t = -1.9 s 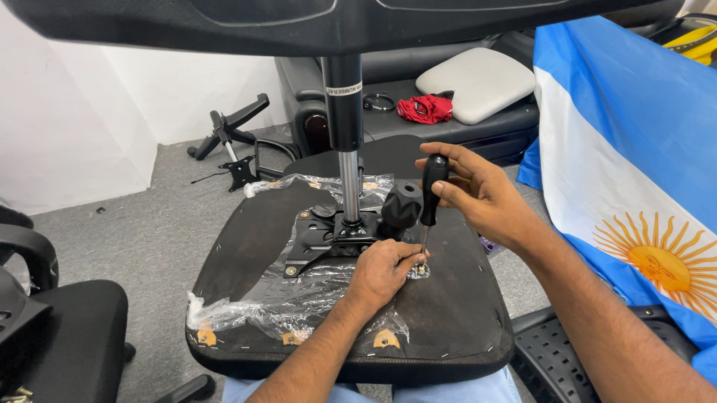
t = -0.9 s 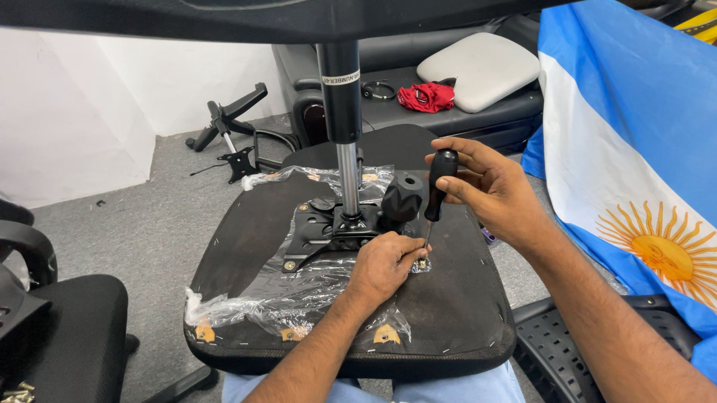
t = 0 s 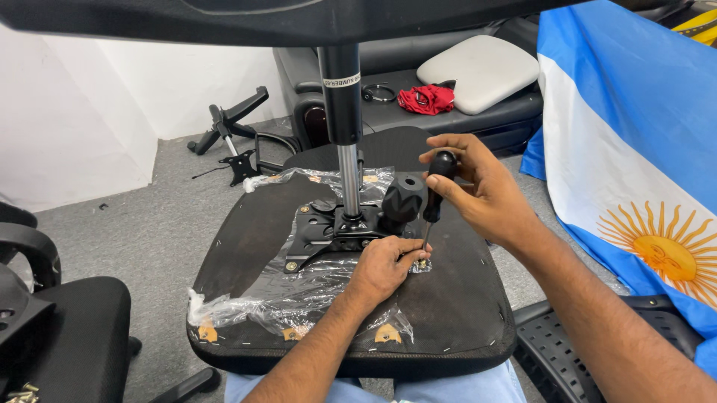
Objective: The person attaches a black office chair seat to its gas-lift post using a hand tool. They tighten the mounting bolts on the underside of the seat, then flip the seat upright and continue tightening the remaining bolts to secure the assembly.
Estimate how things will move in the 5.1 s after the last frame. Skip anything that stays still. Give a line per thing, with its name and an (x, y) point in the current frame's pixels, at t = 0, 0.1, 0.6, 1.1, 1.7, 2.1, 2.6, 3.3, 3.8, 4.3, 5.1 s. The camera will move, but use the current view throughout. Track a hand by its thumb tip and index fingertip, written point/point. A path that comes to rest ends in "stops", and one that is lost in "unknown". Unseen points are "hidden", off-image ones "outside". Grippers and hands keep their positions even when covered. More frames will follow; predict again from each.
left hand: (426, 252)/(428, 247) (426, 252)/(427, 249) (427, 252)/(428, 248) (426, 254)/(428, 252) (426, 255)/(428, 248) (429, 258)/(428, 251) (426, 258)/(428, 253) (427, 263)/(429, 252) (426, 261)/(429, 257) (425, 258)/(428, 256) (427, 218)/(428, 193)
right hand: (430, 183)/(433, 147) (434, 187)/(424, 148) (426, 197)/(422, 156) (422, 191)/(446, 155) (439, 199)/(442, 153) (430, 200)/(448, 156) (435, 189)/(463, 161) (437, 191)/(460, 164) (431, 198)/(440, 168) (431, 196)/(436, 158) (437, 192)/(458, 158)

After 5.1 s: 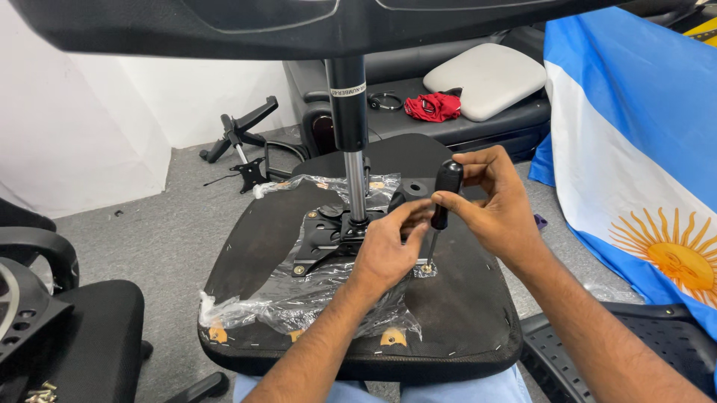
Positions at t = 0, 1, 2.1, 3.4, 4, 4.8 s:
left hand: (428, 224)/(429, 199) (457, 208)/(436, 183) (445, 207)/(439, 181) (449, 212)/(439, 194) (455, 221)/(445, 210) (443, 219)/(446, 205)
right hand: (437, 197)/(458, 165) (427, 188)/(449, 166) (447, 192)/(452, 161) stops

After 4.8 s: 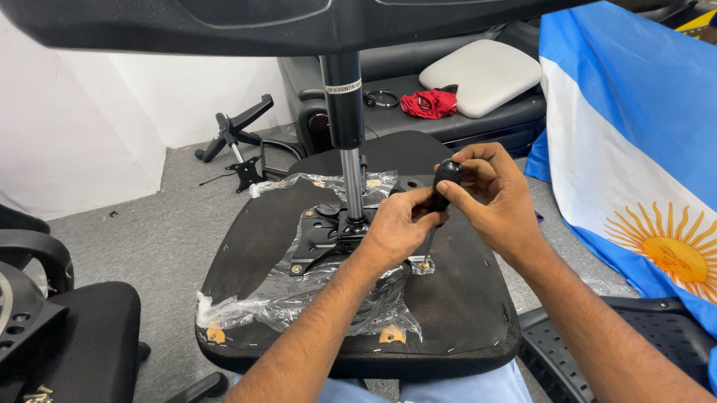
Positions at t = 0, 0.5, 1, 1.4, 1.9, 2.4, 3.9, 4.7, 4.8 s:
left hand: (444, 217)/(446, 202) (446, 221)/(440, 202) (448, 217)/(441, 182) (442, 215)/(432, 191) (450, 224)/(437, 211) (452, 218)/(436, 202) stops
right hand: (443, 187)/(457, 162) (437, 192)/(445, 157) (432, 191)/(455, 159) (447, 193)/(449, 152) (439, 191)/(461, 163) (433, 190)/(453, 162) (432, 197)/(447, 157) (437, 190)/(450, 155) (444, 197)/(441, 153)

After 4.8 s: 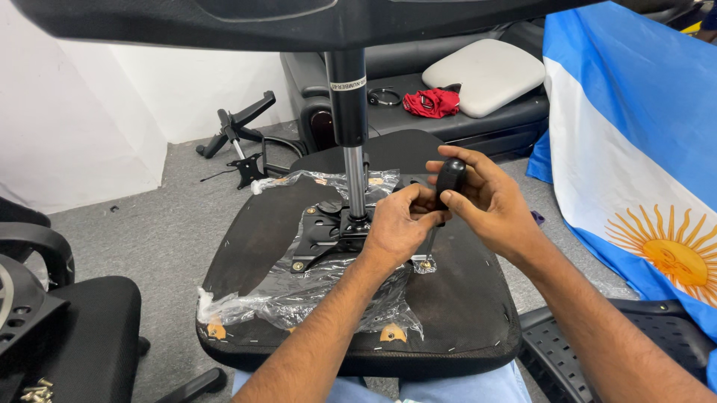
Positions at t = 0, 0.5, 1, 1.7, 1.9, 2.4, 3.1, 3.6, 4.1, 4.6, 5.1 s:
left hand: (446, 212)/(443, 202) (456, 219)/(436, 206) (445, 214)/(448, 205) (438, 217)/(439, 206) (451, 224)/(444, 202) (445, 215)/(446, 210) (445, 215)/(448, 203) (449, 212)/(439, 191) (443, 205)/(447, 178) (447, 209)/(452, 180) (450, 210)/(451, 193)
right hand: (447, 197)/(445, 153) (432, 191)/(457, 165) (438, 195)/(445, 157) (439, 189)/(450, 156) (437, 188)/(461, 160) (437, 191)/(443, 157) (443, 191)/(447, 151) (439, 187)/(450, 156) (448, 189)/(454, 150) (443, 190)/(455, 155) (437, 192)/(456, 158)

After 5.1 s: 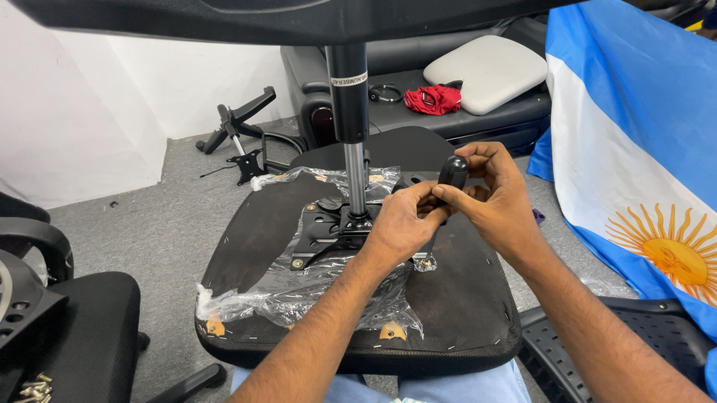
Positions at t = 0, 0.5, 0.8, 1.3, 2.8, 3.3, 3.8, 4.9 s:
left hand: (451, 208)/(452, 191) (451, 212)/(446, 198) (452, 211)/(446, 196) (458, 213)/(447, 193) (449, 213)/(441, 199) (452, 221)/(444, 214) (452, 224)/(448, 204) (452, 221)/(448, 203)
right hand: (439, 190)/(458, 155) (447, 181)/(462, 157) (448, 177)/(464, 154) (435, 186)/(454, 159) (456, 190)/(458, 154) (439, 191)/(460, 161) (443, 189)/(474, 162) (443, 189)/(464, 166)

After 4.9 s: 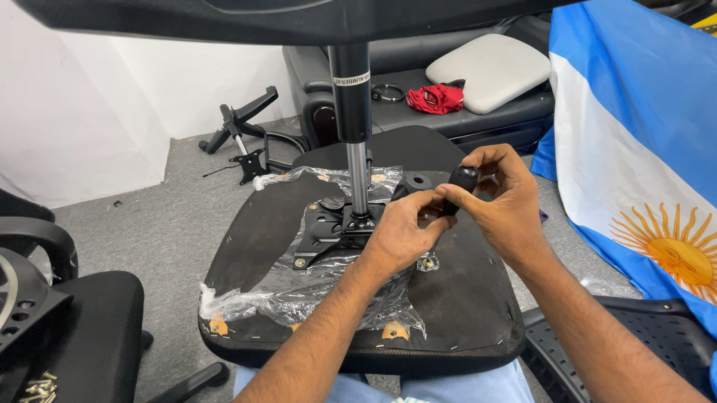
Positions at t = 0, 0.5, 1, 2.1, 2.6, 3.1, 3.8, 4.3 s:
black-handled screwdriver: (453, 200) (447, 199) stops
left hand: (453, 220)/(450, 203) (451, 219)/(447, 202) (450, 220)/(444, 206) (446, 212)/(440, 203) (446, 213)/(440, 205) (445, 214)/(440, 212) (438, 216)/(447, 210) (449, 217)/(446, 209)
right hand: (445, 188)/(465, 165) (447, 189)/(459, 162) (448, 187)/(455, 159) (439, 186)/(447, 153) (440, 179)/(449, 150) (437, 181)/(435, 152) (438, 180)/(451, 152) (446, 182)/(438, 156)

